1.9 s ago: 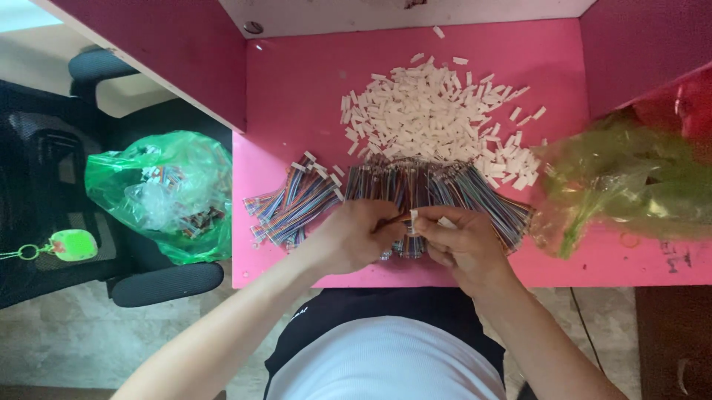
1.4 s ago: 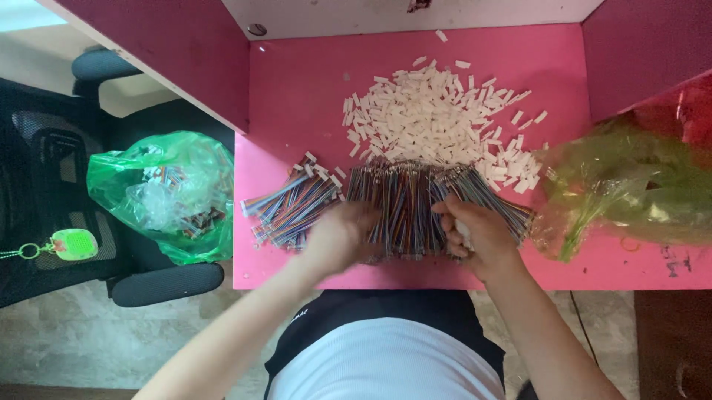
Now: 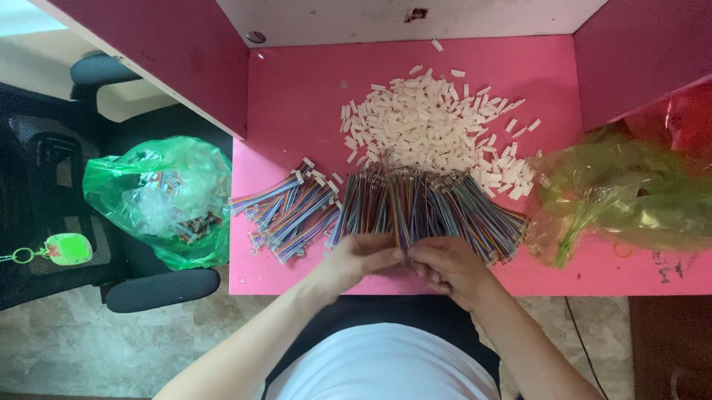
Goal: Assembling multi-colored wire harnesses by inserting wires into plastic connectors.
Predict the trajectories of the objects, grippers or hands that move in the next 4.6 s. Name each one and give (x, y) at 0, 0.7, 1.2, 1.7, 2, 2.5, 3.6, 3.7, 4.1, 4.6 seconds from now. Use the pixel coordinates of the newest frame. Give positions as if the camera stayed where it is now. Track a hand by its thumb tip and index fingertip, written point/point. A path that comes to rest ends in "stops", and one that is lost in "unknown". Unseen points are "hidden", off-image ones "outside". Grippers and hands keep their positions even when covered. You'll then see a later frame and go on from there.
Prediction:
multicolored ribbon wire: (398, 220) (384, 223) (377, 270) (376, 269) (370, 264) (368, 275) (354, 261) stops
small white plastic connector: hidden hidden hidden hidden hidden (421, 233) (419, 246) stops
handful of white plastic connectors: hidden hidden hidden hidden (441, 238) (445, 254) (457, 260) (457, 262) stops
left hand: (397, 251)/(400, 242) (374, 185)/(388, 186) (414, 229)/(420, 231) (410, 231)/(418, 236) (404, 228)/(410, 234) (406, 252)/(414, 257) (400, 257)/(401, 264) stops
right hand: (416, 250)/(418, 261) (407, 270)/(413, 278) (428, 205)/(411, 217) (430, 207)/(426, 237) (426, 206)/(425, 237) (429, 237)/(412, 221) (431, 249)/(415, 239) stops

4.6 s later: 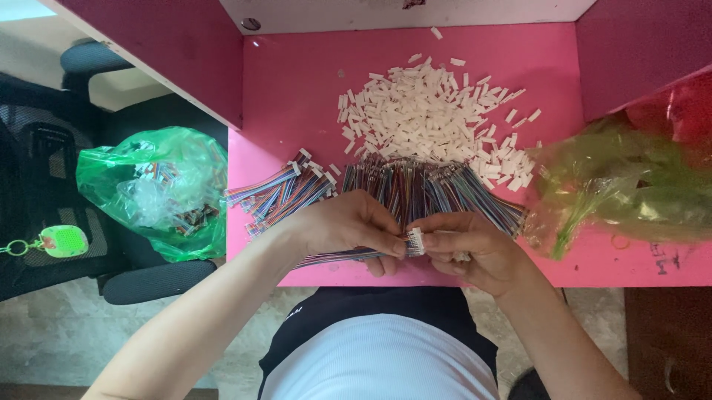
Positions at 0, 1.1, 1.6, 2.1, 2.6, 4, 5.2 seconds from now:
multicolored ribbon wire: (350, 256) (351, 260) (356, 257) (353, 259) (352, 262) (347, 264) (358, 238)
small white plastic connector: (418, 240) (415, 242) (419, 240) (418, 240) (415, 242) (402, 237) (406, 224)
handful of white plastic connectors: (461, 257) hidden (465, 259) (456, 234) (453, 237) (436, 236) (434, 244)
left hand: (403, 250)/(400, 257) (404, 252)/(403, 259) (408, 251)/(406, 258) (406, 252)/(403, 258) (402, 253)/(400, 260) (393, 241)/(387, 257) (386, 247)/(396, 228)
right hand: (431, 241)/(416, 231) (426, 243)/(414, 233) (431, 240)/(416, 231) (427, 242)/(416, 232) (420, 248)/(414, 237) (406, 243)/(402, 237) (416, 222)/(405, 219)

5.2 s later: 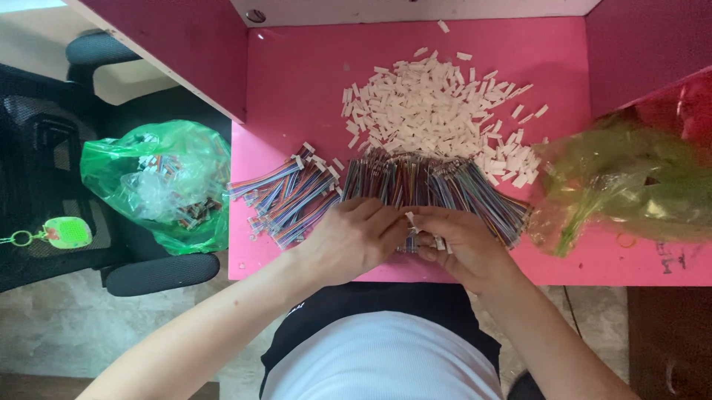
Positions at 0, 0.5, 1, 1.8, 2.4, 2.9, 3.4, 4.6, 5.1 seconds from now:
multicolored ribbon wire: (362, 233) (369, 225) (363, 227) (360, 229) (358, 222) (358, 218) (358, 221) (359, 241) (357, 248)
small white plastic connector: (411, 220) (418, 216) (418, 215) (419, 216) (420, 213) (423, 211) (421, 215) (416, 214) (412, 219)
handful of white plastic connectors: (438, 241) (449, 244) (450, 245) (452, 245) (452, 242) (454, 242) (455, 245) (448, 235) (444, 225)
left hand: (390, 243)/(400, 224) (397, 228)/(397, 221) (397, 235)/(387, 230) (399, 232)/(391, 229) (406, 235)/(403, 225) (400, 233)/(392, 228) (399, 233)/(394, 228) (397, 213)/(394, 224) (397, 230)/(387, 237)
right hand: (421, 218)/(410, 215) (426, 214)/(416, 209) (427, 217)/(417, 207) (431, 218)/(421, 207) (431, 214)/(421, 204) (433, 212)/(422, 203) (429, 215)/(418, 205) (424, 215)/(415, 205) (418, 219)/(409, 210)

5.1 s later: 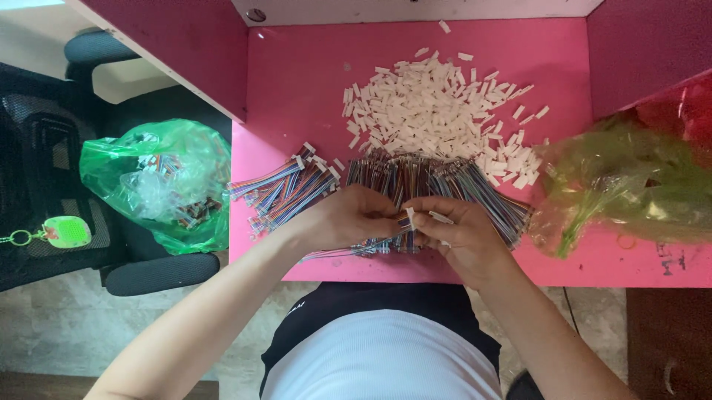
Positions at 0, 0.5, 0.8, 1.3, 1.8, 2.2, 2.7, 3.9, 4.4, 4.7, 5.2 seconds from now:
multicolored ribbon wire: (356, 247) (353, 249) (381, 223) (381, 223) (386, 217) (384, 218) (288, 140) (286, 135) stops
multicolored ribbon wire: hidden hidden hidden hidden hidden hidden hidden (383, 189) (385, 251) (382, 254) (359, 251)
small white plastic connector: (411, 218) (408, 221) (412, 219) (408, 217) (408, 214) (405, 215) (325, 123) stops
left hand: (396, 229)/(385, 236) (392, 239)/(390, 247) (391, 232)/(378, 229) (405, 235)/(393, 218) (395, 224)/(392, 221) (391, 221)/(392, 213) (372, 247)/(374, 207) (376, 156)/(393, 156) (416, 218)/(423, 223) (416, 213)/(424, 221) (397, 221)/(403, 230)
right hand: (416, 218)/(407, 209) (411, 222)/(402, 212) (417, 218)/(408, 211) (417, 218)/(407, 207) (416, 215)/(409, 208) (412, 214)/(407, 209) (453, 185)/(438, 194) (400, 246)/(403, 262) (436, 184)/(432, 209) (436, 181)/(440, 215) (430, 208)/(415, 196)

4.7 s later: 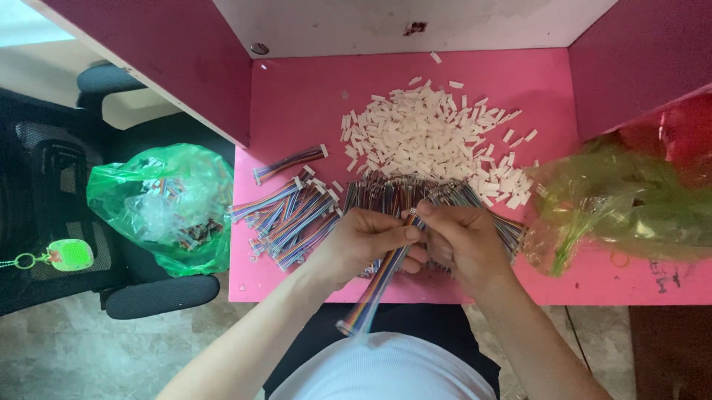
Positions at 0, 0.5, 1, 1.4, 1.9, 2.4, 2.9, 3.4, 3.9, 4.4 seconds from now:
multicolored ribbon wire: (382, 276) (359, 273) (352, 281) (350, 278) (343, 272) (345, 269) (349, 274) (358, 264) (351, 270) (365, 257)
small white plastic connector: hidden (410, 233) (405, 242) (412, 253) (412, 252) (410, 248) (408, 251) (411, 251) (409, 240) (404, 248)
handful of white plastic connectors: hidden (436, 253) (440, 258) (443, 263) (447, 269) (453, 267) (446, 252) (447, 247) (448, 243) (442, 248)
left hand: (414, 235)/(421, 243) (395, 243)/(401, 251) (393, 255)/(399, 262) (397, 262)/(399, 268) (394, 263)/(394, 272) (397, 261)/(395, 268) (398, 267)/(394, 272) (400, 260)/(398, 265) (397, 248)/(399, 262) (394, 254)/(386, 263)
right hand: (432, 204)/(436, 237) (427, 230)/(413, 218) (407, 256)/(394, 246) (417, 256)/(402, 247) (425, 250)/(408, 248) (424, 248)/(411, 242) (412, 258)/(407, 250) (418, 255)/(411, 252) (415, 245)/(412, 241) (409, 254)/(405, 240)

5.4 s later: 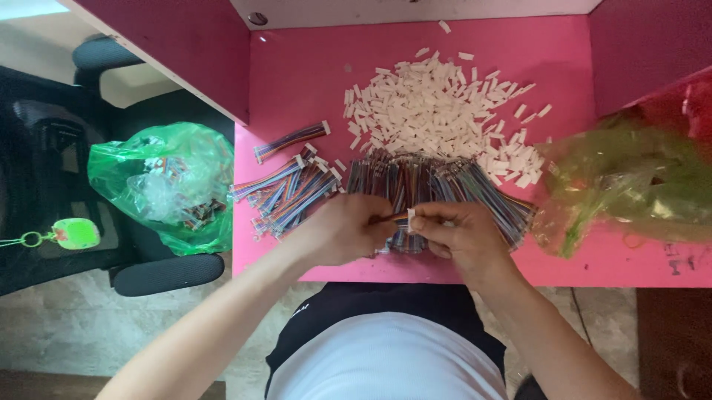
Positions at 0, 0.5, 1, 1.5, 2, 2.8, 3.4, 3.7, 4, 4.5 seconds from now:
multicolored ribbon wire: (380, 221) (376, 227) (372, 232) (292, 176) stops
multicolored ribbon wire: hidden hidden hidden hidden (416, 195) (382, 207) (378, 245) (378, 249) (374, 248) (356, 257)
small white plastic connector: (412, 219) (402, 224) (399, 230) (330, 169) stops
left hand: (394, 229)/(384, 236) (396, 233)/(383, 238) (390, 232)/(387, 237) (405, 254)/(411, 223) (414, 239)/(424, 236) (373, 154)/(390, 152) (411, 209)/(420, 214) (412, 209)/(423, 214) (407, 212)/(415, 217) (400, 225)/(407, 230)
right hand: (413, 224)/(408, 217) (408, 228)/(401, 222) (402, 235)/(399, 225) (436, 237)/(436, 243) (424, 245)/(416, 254) (397, 258)/(390, 268) (434, 187)/(431, 213) (433, 184)/(432, 220) (430, 190)/(428, 230) (427, 219)/(407, 199)

